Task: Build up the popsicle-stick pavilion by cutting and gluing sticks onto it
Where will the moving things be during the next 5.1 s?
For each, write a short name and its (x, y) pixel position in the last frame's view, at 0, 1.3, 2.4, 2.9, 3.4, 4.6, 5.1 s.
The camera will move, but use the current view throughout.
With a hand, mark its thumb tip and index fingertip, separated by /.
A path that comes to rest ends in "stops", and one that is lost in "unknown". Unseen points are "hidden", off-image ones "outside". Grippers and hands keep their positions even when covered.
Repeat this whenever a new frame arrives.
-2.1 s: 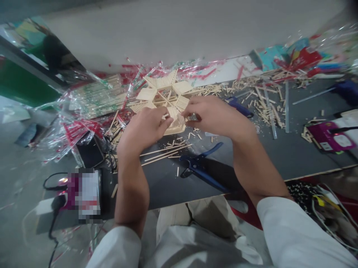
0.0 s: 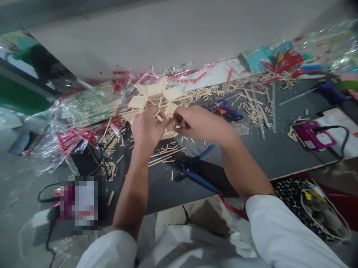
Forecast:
blue hot glue gun: (227, 111) (228, 111) (224, 107) (228, 79) (239, 62) (184, 93) (195, 86)
left hand: (169, 118)/(164, 118) (169, 117)/(162, 119) (149, 177)/(155, 173) (153, 177)/(160, 174) (158, 177)/(163, 172) stops
right hand: (179, 128)/(177, 125) (229, 108)/(234, 111) (222, 114)/(226, 115) (225, 94)/(232, 81) (222, 88)/(211, 69) (190, 100)/(185, 95) (201, 97)/(196, 89)

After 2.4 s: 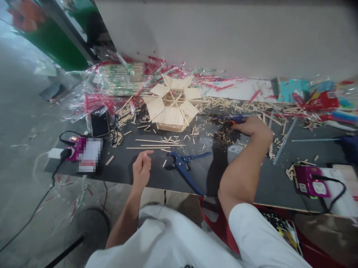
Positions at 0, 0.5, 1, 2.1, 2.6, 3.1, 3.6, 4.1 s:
blue hot glue gun: (236, 121) (249, 96) (261, 84) (202, 94) (214, 92) (226, 107) (238, 121) (238, 121)
left hand: (146, 154)/(152, 155) (150, 156)/(156, 157) (153, 157)/(159, 156) stops
right hand: (231, 127)/(235, 129) (241, 109)/(253, 99) (238, 101)/(236, 81) (206, 103)/(203, 96) (216, 104)/(215, 95) unknown

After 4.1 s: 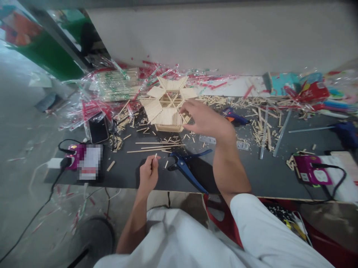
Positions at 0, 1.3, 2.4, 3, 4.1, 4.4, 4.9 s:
short wooden stick: (156, 157) (170, 151) (182, 122) (183, 123) (182, 125) (183, 127) (177, 141)
left hand: (156, 159)/(159, 159) (174, 148)/(177, 154) (184, 124)/(189, 130) (184, 125)/(189, 129) (183, 125)/(181, 129) (183, 127)/(183, 128) (179, 140)/(174, 143)
right hand: (184, 125)/(181, 117) (195, 126)/(191, 121) (185, 117)/(184, 116) (185, 118)/(184, 116) (181, 116)/(183, 115) (195, 125)/(198, 122) (192, 182)/(192, 154)

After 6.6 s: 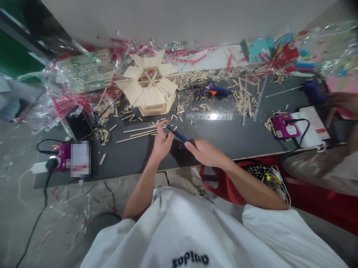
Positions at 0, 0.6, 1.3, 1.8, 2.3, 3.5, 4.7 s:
blue hot glue gun: (215, 90) (215, 90) (215, 90) (215, 90) (215, 90) (210, 88) (180, 70)
blue-handled cutters: (179, 136) (185, 150) (187, 150) (188, 150) (186, 141) (170, 133) (170, 133)
short wooden stick: (166, 127) (173, 144) (166, 144) hidden hidden (123, 84) (133, 89)
left hand: (173, 131)/(168, 122) (177, 147)/(168, 138) (169, 143)/(170, 141) (183, 137)/(179, 138) (146, 92)/(139, 104) (129, 88)/(134, 84) (136, 91)/(140, 94)
right hand: (185, 143)/(187, 149) (190, 154)/(199, 166) (194, 156)/(203, 157) (189, 156)/(200, 151) (189, 149)/(197, 134) (212, 94)/(214, 91) (192, 81)/(191, 78)

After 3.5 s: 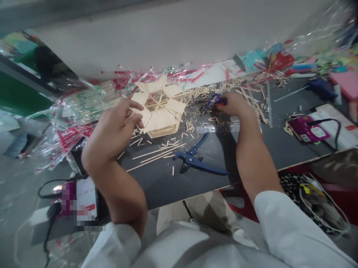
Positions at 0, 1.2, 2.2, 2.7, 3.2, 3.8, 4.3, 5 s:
blue hot glue gun: (216, 102) (191, 90) (191, 87) (201, 73) (222, 105) stops
short wooden stick: (133, 112) (143, 115) (125, 102) (128, 103) (147, 102) (167, 102) (166, 105) (174, 115)
left hand: (139, 115)/(144, 110) (146, 117)/(150, 119) (134, 106)/(135, 104) (139, 104)/(138, 107) (153, 103)/(151, 107) (173, 107)/(170, 113) (174, 106)/(168, 114) (158, 104)/(159, 113)
right hand: (218, 107)/(219, 104) (201, 98)/(199, 96) (199, 95)/(194, 90) (203, 87)/(202, 76) (219, 102)/(222, 96) (168, 114)/(164, 110) (170, 113)/(165, 109) (183, 120)/(178, 121)

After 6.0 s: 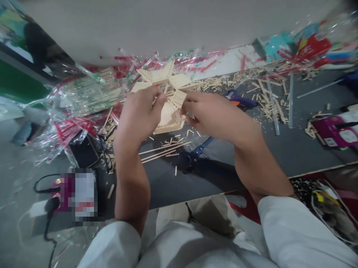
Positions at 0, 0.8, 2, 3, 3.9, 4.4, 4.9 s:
left hand: (165, 96)/(164, 108) (171, 102)/(169, 113) (167, 105)/(167, 115) (167, 105)/(168, 113) (152, 101)/(154, 111) (138, 99)/(140, 111) (136, 99)/(136, 114)
right hand: (190, 115)/(185, 119) (193, 119)/(184, 115) (192, 115)/(183, 115) (189, 122)/(178, 112) (182, 111)/(183, 114) (178, 112)/(182, 113) (158, 139)/(152, 119)

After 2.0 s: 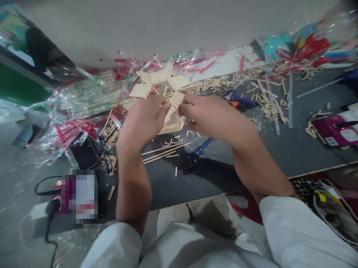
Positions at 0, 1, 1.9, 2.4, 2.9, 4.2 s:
left hand: (167, 106)/(167, 116) (167, 106)/(168, 114) (151, 103)/(154, 112) (138, 101)/(140, 113) (136, 101)/(136, 115) (136, 101)/(137, 115)
right hand: (191, 116)/(183, 116) (189, 123)/(178, 113) (181, 112)/(182, 115) (177, 113)/(181, 114) (158, 140)/(151, 120) (158, 146)/(153, 118)

